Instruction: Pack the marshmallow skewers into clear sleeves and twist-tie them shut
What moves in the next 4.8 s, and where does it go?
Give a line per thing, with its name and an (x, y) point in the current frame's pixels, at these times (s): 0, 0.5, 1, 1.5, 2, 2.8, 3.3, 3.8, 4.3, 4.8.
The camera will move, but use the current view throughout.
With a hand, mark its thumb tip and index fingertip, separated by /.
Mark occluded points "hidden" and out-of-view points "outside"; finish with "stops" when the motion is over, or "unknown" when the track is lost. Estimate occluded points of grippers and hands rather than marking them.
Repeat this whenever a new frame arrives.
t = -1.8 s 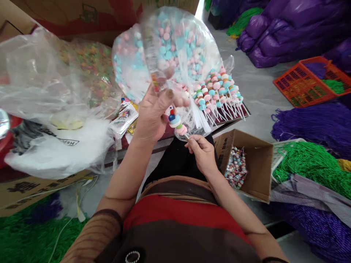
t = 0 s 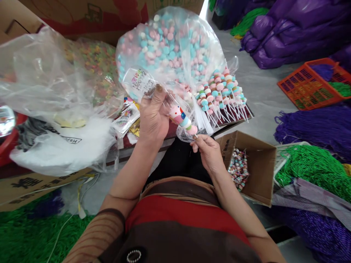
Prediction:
pastel marshmallow skewer with green candy: (185, 122) (183, 125) (184, 124) (183, 124) (184, 123) (184, 121) (182, 114) (177, 117) (176, 113) (179, 112)
clear printed sleeve: (155, 96) (157, 99) (159, 103) (161, 105) (162, 105) (171, 96) (173, 102) (172, 110) (174, 109) (178, 109)
left hand: (160, 84)/(157, 88) (161, 85)/(162, 95) (158, 86)/(164, 100) (163, 91)/(166, 100) (161, 91)/(163, 99) (185, 105)/(185, 103) (186, 121)/(192, 108) (185, 104)/(188, 118) (185, 110)/(189, 119) (194, 127)/(188, 134)
right hand: (196, 137)/(193, 139) (195, 140)/(192, 143) (201, 136)/(196, 144) (195, 138)/(195, 140) (199, 137)/(196, 143) (195, 137)/(191, 139) (194, 136)/(189, 139) (189, 140)/(185, 133) (191, 135)/(188, 139) (193, 134)/(191, 137)

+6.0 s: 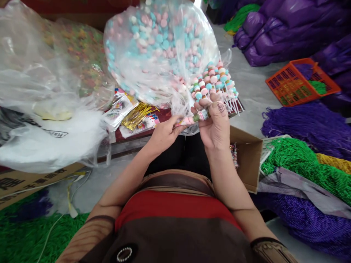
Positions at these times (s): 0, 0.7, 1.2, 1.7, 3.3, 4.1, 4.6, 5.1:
pastel marshmallow skewer with green candy: (199, 117) (197, 118) (197, 119) (199, 120) (187, 116) (192, 111) (187, 107) (175, 109)
clear printed sleeve: (200, 116) (198, 117) (199, 118) (201, 119) (188, 115) (194, 108) (186, 103) (173, 106)
left hand: (186, 126)/(182, 124) (181, 123)/(181, 125) (183, 129)/(182, 128) (187, 134)/(186, 134) unknown
right hand: (213, 100)/(205, 96) (215, 102)/(209, 99) (215, 98)/(211, 91) (224, 95)/(214, 92) (196, 101)/(196, 92) (191, 106)/(186, 100) (186, 109)/(179, 100) (190, 131)/(184, 129)

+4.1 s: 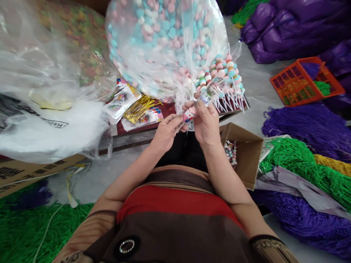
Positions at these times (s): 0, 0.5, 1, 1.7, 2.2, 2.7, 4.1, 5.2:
pastel marshmallow skewer with green candy: (200, 104) (194, 100) (181, 101) (189, 93) (184, 96) (200, 120) (121, 90) (152, 92)
clear printed sleeve: (202, 102) (194, 96) (180, 99) (189, 91) (184, 93) (201, 118) (120, 89) (152, 90)
left hand: (185, 115)/(181, 119) (197, 116)/(190, 117) (187, 105)/(182, 107) (190, 105)/(187, 104) (199, 99)/(198, 107) (201, 133)/(193, 147) (127, 96)/(133, 108) (152, 105)/(153, 112)
right hand: (199, 99)/(193, 93) (194, 101)/(186, 92) (196, 126)/(189, 123) (194, 120)/(187, 126) (188, 123)/(182, 128) (213, 116)/(195, 103) (159, 103)/(159, 106) (156, 108)/(159, 111)

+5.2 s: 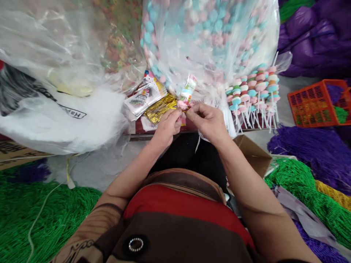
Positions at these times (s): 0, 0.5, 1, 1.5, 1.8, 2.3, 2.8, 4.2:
pastel marshmallow skewer with green candy: (186, 95) (206, 111) (198, 93) (197, 100) (196, 114) (214, 117) (193, 155) hidden
clear printed sleeve: (187, 93) (207, 109) (200, 91) (197, 97) (196, 113) (214, 117) (193, 155) hidden
gold twist tie: (185, 110) (193, 127) (189, 108) (193, 116) (201, 109) hidden hidden hidden
left hand: (182, 108)/(183, 118) (192, 124)/(187, 136) (190, 103)/(186, 118) (197, 97)/(203, 92) (202, 103)/(201, 136) (184, 99)/(197, 126) (182, 116)/(204, 151) (218, 146)/(223, 143)
right hand: (187, 113)/(189, 118) (193, 127)/(186, 126) (191, 110)/(186, 112) (195, 116)/(189, 120) (208, 105)/(198, 107) (218, 109)/(209, 111) (208, 123)/(202, 127) (276, 147)/(270, 144)

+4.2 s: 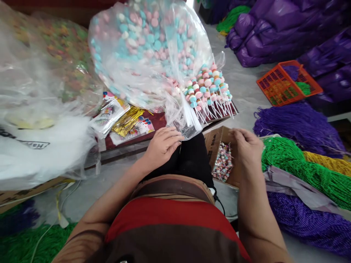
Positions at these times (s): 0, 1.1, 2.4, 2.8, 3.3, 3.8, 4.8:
clear printed sleeve: (135, 129) (149, 124) (169, 133) (169, 127) (176, 139) (168, 136) (152, 119)
left hand: (180, 143)/(185, 139) (149, 122)/(149, 123) (162, 126)/(159, 138) (158, 124)/(158, 133) (166, 139)/(167, 137) (160, 132)/(164, 133) (148, 120)/(147, 120)
right hand: (237, 131)/(233, 130) (155, 124)/(157, 127) (169, 123)/(176, 133) (181, 117)/(173, 122) (173, 141)/(171, 135) (172, 136)/(168, 138) (219, 108)/(218, 111)

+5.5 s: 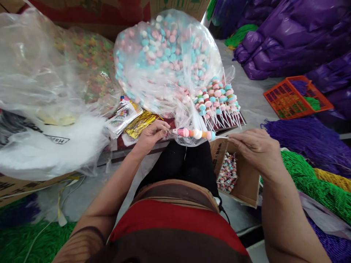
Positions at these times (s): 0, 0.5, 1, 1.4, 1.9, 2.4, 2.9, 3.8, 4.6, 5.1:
clear printed sleeve: (168, 131) (173, 143) (175, 146) (175, 146) (169, 85) (198, 21) (170, 51) (146, 78) (146, 93) (164, 84)
pastel marshmallow skewer with orange candy: (197, 134) (196, 141) (196, 146) (196, 148) (187, 126) (188, 107) (176, 107) (175, 112) (176, 117) (177, 114)
left hand: (168, 132)/(167, 133) (176, 140)/(174, 141) (183, 156)/(182, 152) (185, 158)/(181, 152) (193, 113)/(195, 119) (170, 48)/(174, 45) (190, 83)/(181, 87) (168, 80)/(170, 92) (164, 83)/(170, 94) (186, 96)/(184, 105)
right hand: (229, 138)/(225, 139) (227, 137)/(230, 145) (228, 147)/(227, 153) (227, 148)/(227, 156) (193, 146)/(186, 144) (186, 131)/(180, 133) (182, 129)/(179, 134) (188, 132)/(182, 135) (190, 134)/(183, 142) (185, 136)/(183, 137)

